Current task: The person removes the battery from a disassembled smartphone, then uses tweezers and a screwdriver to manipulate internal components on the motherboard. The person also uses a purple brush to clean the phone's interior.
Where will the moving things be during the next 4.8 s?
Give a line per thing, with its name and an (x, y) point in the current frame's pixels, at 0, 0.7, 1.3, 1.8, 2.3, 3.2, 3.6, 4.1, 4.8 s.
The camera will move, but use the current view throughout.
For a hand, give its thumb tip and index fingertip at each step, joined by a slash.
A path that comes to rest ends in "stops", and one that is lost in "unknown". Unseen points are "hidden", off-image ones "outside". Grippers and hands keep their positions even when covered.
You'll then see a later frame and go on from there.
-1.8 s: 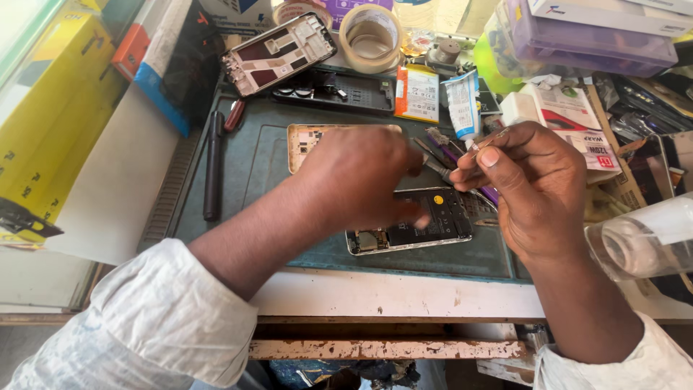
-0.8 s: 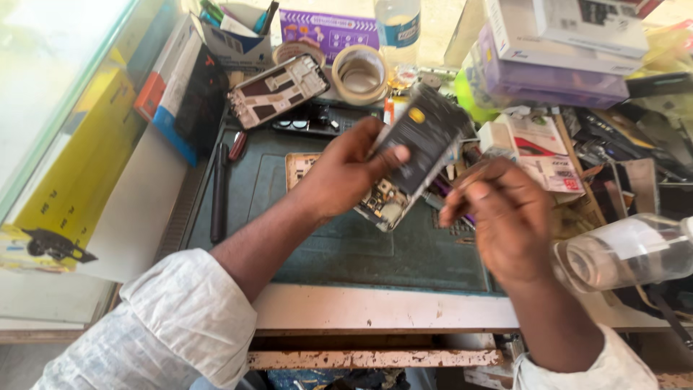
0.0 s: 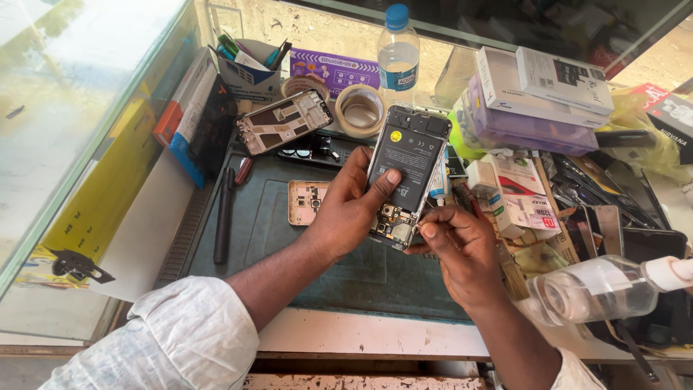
left hand: (396, 173)/(395, 165) (399, 174)/(394, 171) (400, 178)/(394, 174) (398, 177)/(392, 172) (398, 178)/(391, 173) (401, 178)/(393, 173) (411, 220)/(394, 166) (413, 221)/(393, 166) (421, 220)/(396, 170)

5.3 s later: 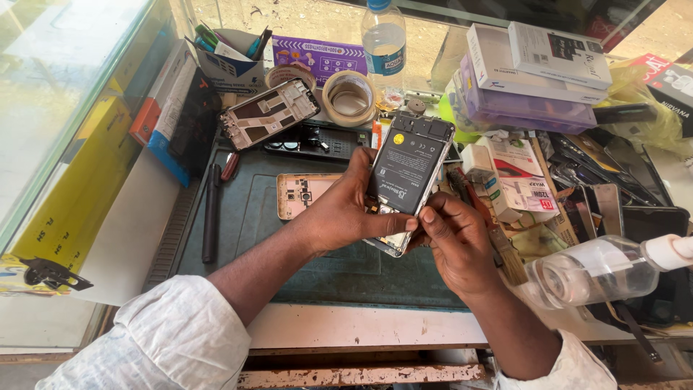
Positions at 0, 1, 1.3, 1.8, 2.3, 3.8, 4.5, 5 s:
opened smartphone body: (406, 182) (409, 188) (407, 197) (400, 212) (371, 240) (366, 264) (360, 272) (359, 274)
black phone battery with yellow sticker: (407, 170) (411, 178) (409, 185) (413, 202) (385, 239) (381, 265) (368, 277) (371, 281)
left hand: (415, 225)/(392, 165) (412, 240)/(400, 160) (404, 238)/(401, 172) (397, 244)/(404, 190) (354, 224)/(361, 219) (330, 251)/(337, 236) (333, 259)/(342, 237) (335, 268)/(341, 245)
right hand: (432, 213)/(415, 210) (425, 224)/(409, 217) (425, 228)/(408, 225) (467, 183)/(449, 197) (416, 214)/(408, 186) (378, 303)/(370, 234) (364, 261)/(359, 246) (363, 279)/(367, 265)

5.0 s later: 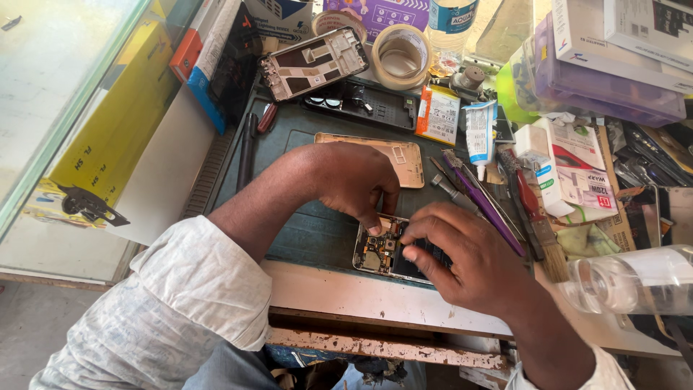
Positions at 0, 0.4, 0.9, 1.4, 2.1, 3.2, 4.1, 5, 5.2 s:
black phone battery with yellow sticker: (413, 258) (428, 251) (414, 252) (429, 255) (469, 180) (348, 161) hidden hidden hidden
silver metal tweezers: hidden hidden hidden hidden hidden hidden hidden (506, 194) (477, 222)
left hand: (373, 239)/(380, 217) (371, 236)/(379, 216) (370, 238)/(377, 217) (373, 235)/(380, 216) (392, 197)/(378, 187) (321, 149)/(311, 153) (370, 203)/(363, 184) (360, 222)/(354, 196) (356, 224)/(349, 203)
right hand: (404, 255)/(410, 241) (414, 271)/(414, 213) (411, 250)/(405, 225) (431, 252)/(421, 225) (489, 174)/(507, 142) (474, 202)/(477, 187) (499, 208)/(499, 194) (480, 200)/(493, 193) (441, 214)/(465, 204)

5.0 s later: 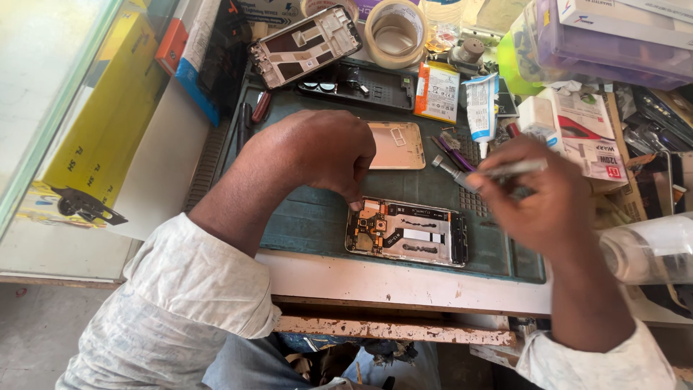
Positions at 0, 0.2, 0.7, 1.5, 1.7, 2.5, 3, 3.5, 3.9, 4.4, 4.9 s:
opened smartphone body: (406, 232) (405, 231) (401, 231) (405, 227) (415, 220) (415, 203) stops
silver metal tweezers: (504, 171) (473, 202) (442, 218) (457, 200) (472, 192) (541, 182) (487, 205) (481, 204) (481, 202) (485, 198) (501, 189)
left hand: (354, 209)/(346, 182) (350, 211)/(341, 190) (349, 213)/(343, 198) (366, 203)/(380, 177) (381, 186)/(400, 154) (398, 165)/(397, 155) (405, 162)/(398, 154) (412, 160)/(401, 155) (411, 157)/(401, 159) (397, 162)/(397, 161) (395, 161)/(395, 165)
right hand: (477, 179)/(490, 171) (436, 196)/(461, 184) (414, 272)/(423, 218) (429, 217)/(438, 203) (438, 205)/(451, 196) (513, 167)/(501, 122) (440, 190)/(443, 172) (437, 185)/(440, 168) (439, 183)/(442, 166) (442, 180)/(445, 163) (471, 174)/(461, 165)

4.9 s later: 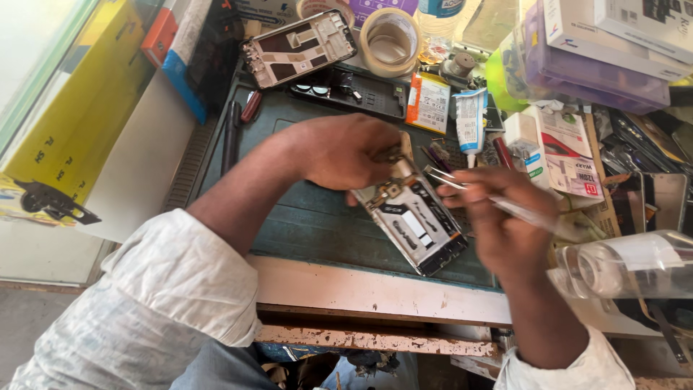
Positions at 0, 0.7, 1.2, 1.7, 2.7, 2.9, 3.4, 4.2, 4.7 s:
opened smartphone body: (410, 211) (397, 231) (402, 233) (400, 234) (395, 245) (397, 247) (393, 243) stops
silver metal tweezers: (498, 202) (492, 178) hidden hidden hidden hidden hidden (491, 205) (491, 205)
thin metal pry tool: hidden hidden (444, 167) (473, 187) (502, 140) (480, 120) (426, 144) (420, 145) (418, 141)
left hand: (394, 170)/(393, 174) (362, 208)/(339, 211) (357, 214)/(335, 215) (346, 210)/(342, 206) (359, 201)/(357, 184) (351, 211)/(345, 179) (343, 211)/(337, 180) stops
right hand: (470, 186)/(459, 177) (484, 188)/(491, 166) (459, 194)/(461, 179) (467, 198)/(475, 191) (495, 143)/(499, 134) (465, 136)/(476, 106) (398, 174)/(412, 153) (392, 177)/(405, 157) (389, 177)/(399, 155)

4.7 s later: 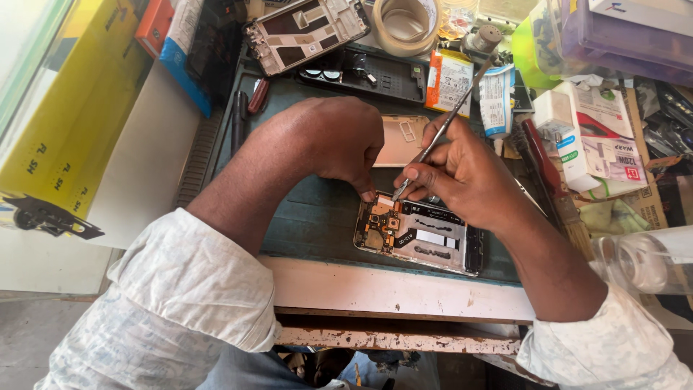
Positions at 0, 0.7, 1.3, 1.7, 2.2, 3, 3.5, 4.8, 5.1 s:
thin metal pry tool: (446, 126) (445, 127) (445, 128) (443, 130) (442, 130) (448, 128) (464, 125) (466, 118) (465, 116)
small metal shield piece: (384, 202) (384, 202) (384, 202) (384, 202) (384, 202) hidden hidden (424, 160) (427, 147)
left hand: (364, 203)/(354, 174) (365, 205)/(354, 175) (365, 205)/(355, 175) (365, 202)/(353, 174) (366, 202)/(354, 174) (382, 217)/(373, 187) (378, 198)/(374, 189) (410, 168)/(407, 155) (411, 146)/(408, 139)
right hand: (414, 166)/(424, 142) (413, 165)/(424, 144) (413, 165)/(425, 144) (414, 164)/(425, 143) (413, 168)/(422, 145) (412, 168)/(423, 143) (424, 157)/(439, 138) (427, 166)/(428, 153) (431, 157)/(432, 154)

